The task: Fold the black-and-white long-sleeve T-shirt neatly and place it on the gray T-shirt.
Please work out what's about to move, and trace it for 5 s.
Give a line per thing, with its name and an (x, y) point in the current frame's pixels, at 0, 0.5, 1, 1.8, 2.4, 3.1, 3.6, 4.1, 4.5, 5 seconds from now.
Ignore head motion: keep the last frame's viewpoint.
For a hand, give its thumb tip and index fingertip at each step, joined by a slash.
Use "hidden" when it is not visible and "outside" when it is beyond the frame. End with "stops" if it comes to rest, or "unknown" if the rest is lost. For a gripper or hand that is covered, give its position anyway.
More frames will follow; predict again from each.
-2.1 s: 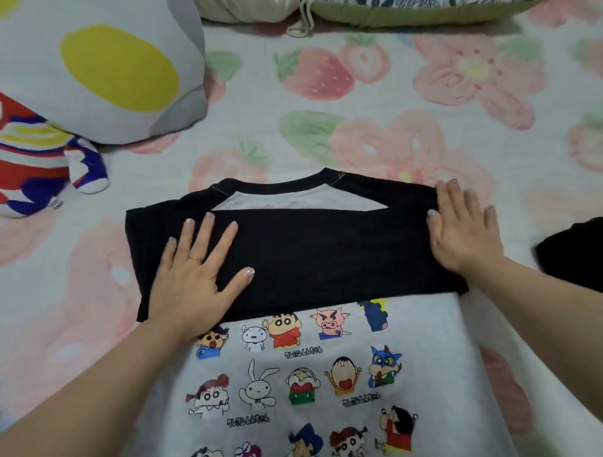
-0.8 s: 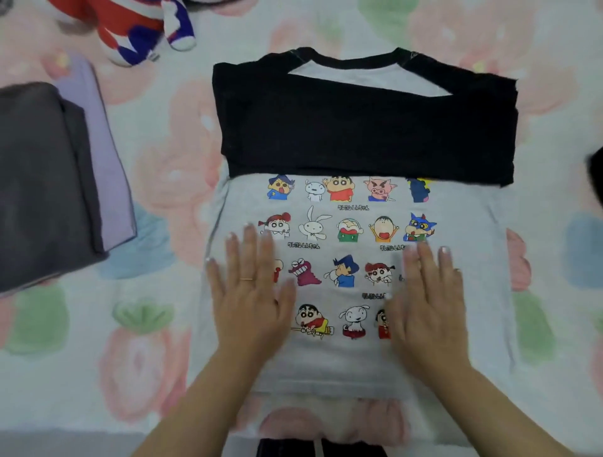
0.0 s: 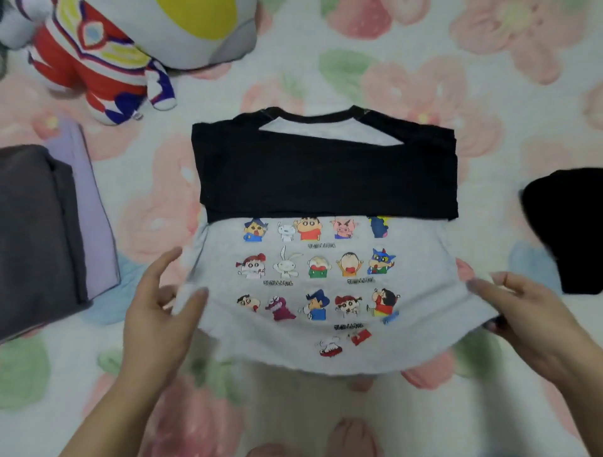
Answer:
black-and-white long-sleeve T-shirt: (328, 240) (326, 181) (316, 187) (324, 272) (331, 271) (327, 275) (334, 273) (260, 273) (244, 276) (251, 274)
left hand: (213, 286)/(184, 246) (234, 140)/(211, 110) (215, 160)/(174, 136) (227, 250)/(199, 243) (205, 213)/(184, 213) (197, 313)/(176, 316) (338, 285)/(338, 255) (244, 276)/(235, 245) (222, 319)/(165, 262) (209, 335)/(204, 343)
right hand: (465, 282)/(473, 291) (434, 128)/(455, 118) (419, 174)/(463, 160) (432, 263)/(468, 242) (453, 219)/(461, 228) (454, 320)/(463, 333) (431, 266)/(436, 258) (273, 295)/(285, 251) (289, 290)/(323, 249) (300, 335)/(306, 340)

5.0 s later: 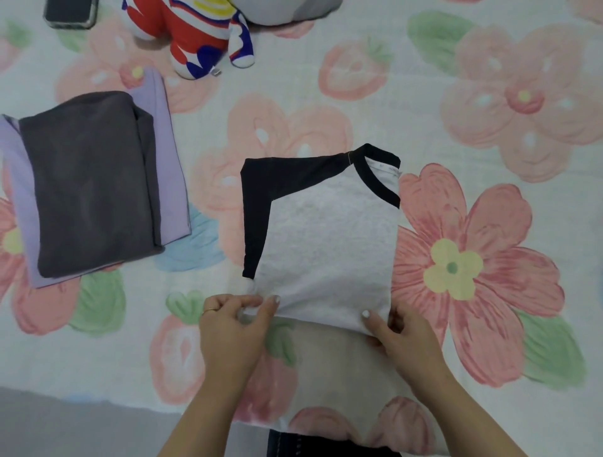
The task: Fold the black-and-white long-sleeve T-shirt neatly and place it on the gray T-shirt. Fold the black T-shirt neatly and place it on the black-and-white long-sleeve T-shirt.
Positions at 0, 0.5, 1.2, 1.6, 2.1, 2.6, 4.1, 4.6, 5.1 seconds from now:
black-and-white long-sleeve T-shirt: (322, 240) (320, 240) (44, 191) (37, 197) (61, 193) (61, 193) (61, 193) hidden hidden
left hand: (270, 295)/(266, 302) (325, 238)/(306, 196) (56, 173)/(20, 134) (101, 196)/(64, 164) (245, 230)/(234, 198) (543, 269)/(498, 226) unknown
right hand: (360, 310)/(365, 315) (344, 233)/(357, 191) (152, 169)/(162, 133) (102, 197)/(91, 153) (338, 203)/(353, 177) outside unknown

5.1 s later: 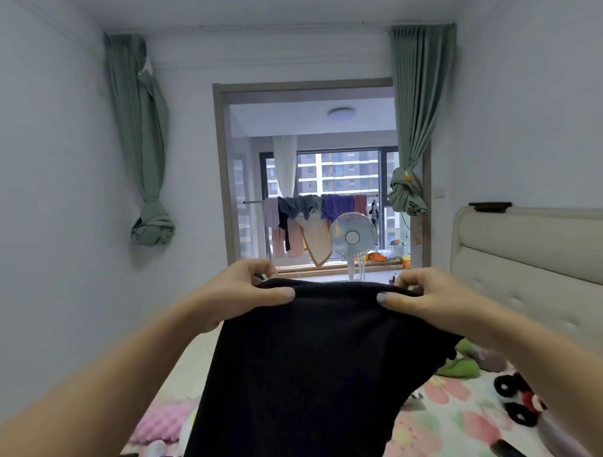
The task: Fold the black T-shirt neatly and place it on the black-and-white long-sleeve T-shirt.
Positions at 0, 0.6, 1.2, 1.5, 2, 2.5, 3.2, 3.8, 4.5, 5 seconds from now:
black short-sleeve T-shirt: (316, 377) (382, 373) (351, 395) (367, 372) (383, 434) (326, 413) (365, 440) (392, 423) (361, 402) (391, 456)
left hand: (300, 294)/(281, 291) (392, 311)/(363, 297) (374, 300)/(358, 299) (284, 335)/(294, 337) (373, 319)/(376, 310) (291, 269)/(295, 275) (384, 357)/(371, 337) (369, 364)/(361, 346) (336, 295)/(328, 294) (380, 394)/(374, 343)
right hand: (372, 293)/(394, 305) (352, 259)/(359, 266) (380, 292)/(394, 311) (436, 230)/(445, 242) (341, 288)/(352, 281) (355, 411)/(358, 430) (377, 401)/(402, 377) (416, 315)/(412, 322) (394, 408)/(386, 410) (359, 341)/(355, 349)

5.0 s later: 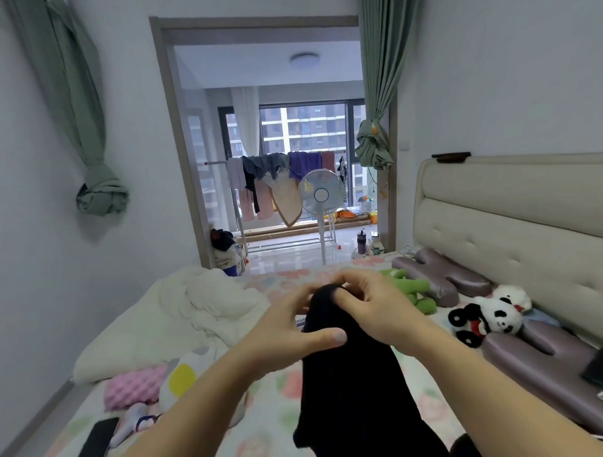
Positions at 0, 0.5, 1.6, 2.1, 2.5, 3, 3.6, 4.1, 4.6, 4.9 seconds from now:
black short-sleeve T-shirt: (358, 391) (321, 394) (340, 429) outside outside outside outside outside outside outside
left hand: (346, 335)/(341, 288) (209, 297)/(226, 301) (221, 340)/(205, 346) (195, 398)/(181, 403) (168, 412)/(148, 416) (259, 430)/(249, 411) outside (259, 438)/(245, 429) (286, 418)/(275, 415) outside
right hand: (326, 288)/(322, 295) (441, 322)/(426, 322) (432, 309)/(436, 319) (428, 341)/(422, 339) (443, 361)/(445, 363) (383, 400)/(388, 389) (388, 441)/(406, 440) (381, 420)/(390, 411) (356, 405)/(362, 400) outside

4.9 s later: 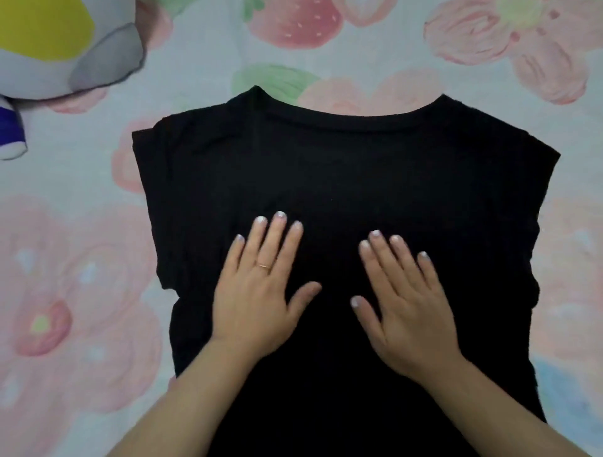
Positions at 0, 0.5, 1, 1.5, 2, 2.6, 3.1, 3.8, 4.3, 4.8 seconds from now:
black short-sleeve T-shirt: (344, 283) (345, 353) (345, 350) (356, 412) (338, 384) (337, 292) (311, 275) (308, 392) (394, 380) (398, 352)
left hand: (308, 278)/(290, 224) (141, 251)/(106, 257) outside outside/(317, 442) (315, 348)/(289, 290) (314, 196)/(301, 144) (184, 252)/(152, 207) outside outside (324, 452)/(312, 387)
right hand: (357, 293)/(367, 242) (471, 310)/(489, 262) outside outside/(392, 428) (349, 337)/(366, 273) (336, 204)/(343, 154) (311, 137)/(313, 96) (231, 153)/(220, 132) (394, 201)/(378, 163) (304, 188)/(317, 132)

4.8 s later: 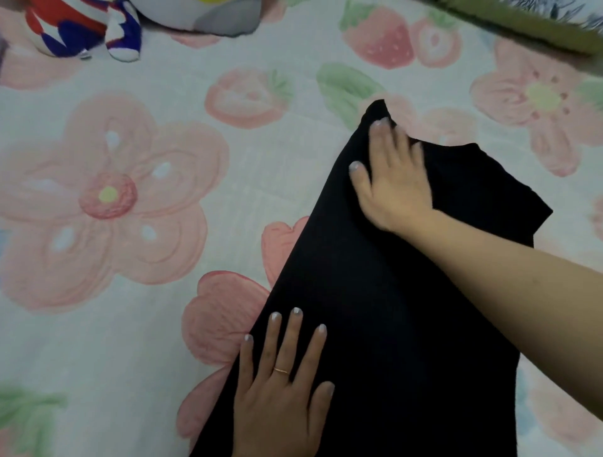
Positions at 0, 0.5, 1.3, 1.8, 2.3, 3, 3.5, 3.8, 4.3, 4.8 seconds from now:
black short-sleeve T-shirt: (396, 306) (391, 301) (400, 324) hidden hidden (340, 294) (361, 346) (370, 346) (364, 295) (362, 282)
left hand: (318, 364)/(314, 321) (316, 357)/(309, 298) (570, 259)/(514, 212) unknown
right hand: (355, 164)/(377, 127) (347, 139)/(350, 109) outside unknown

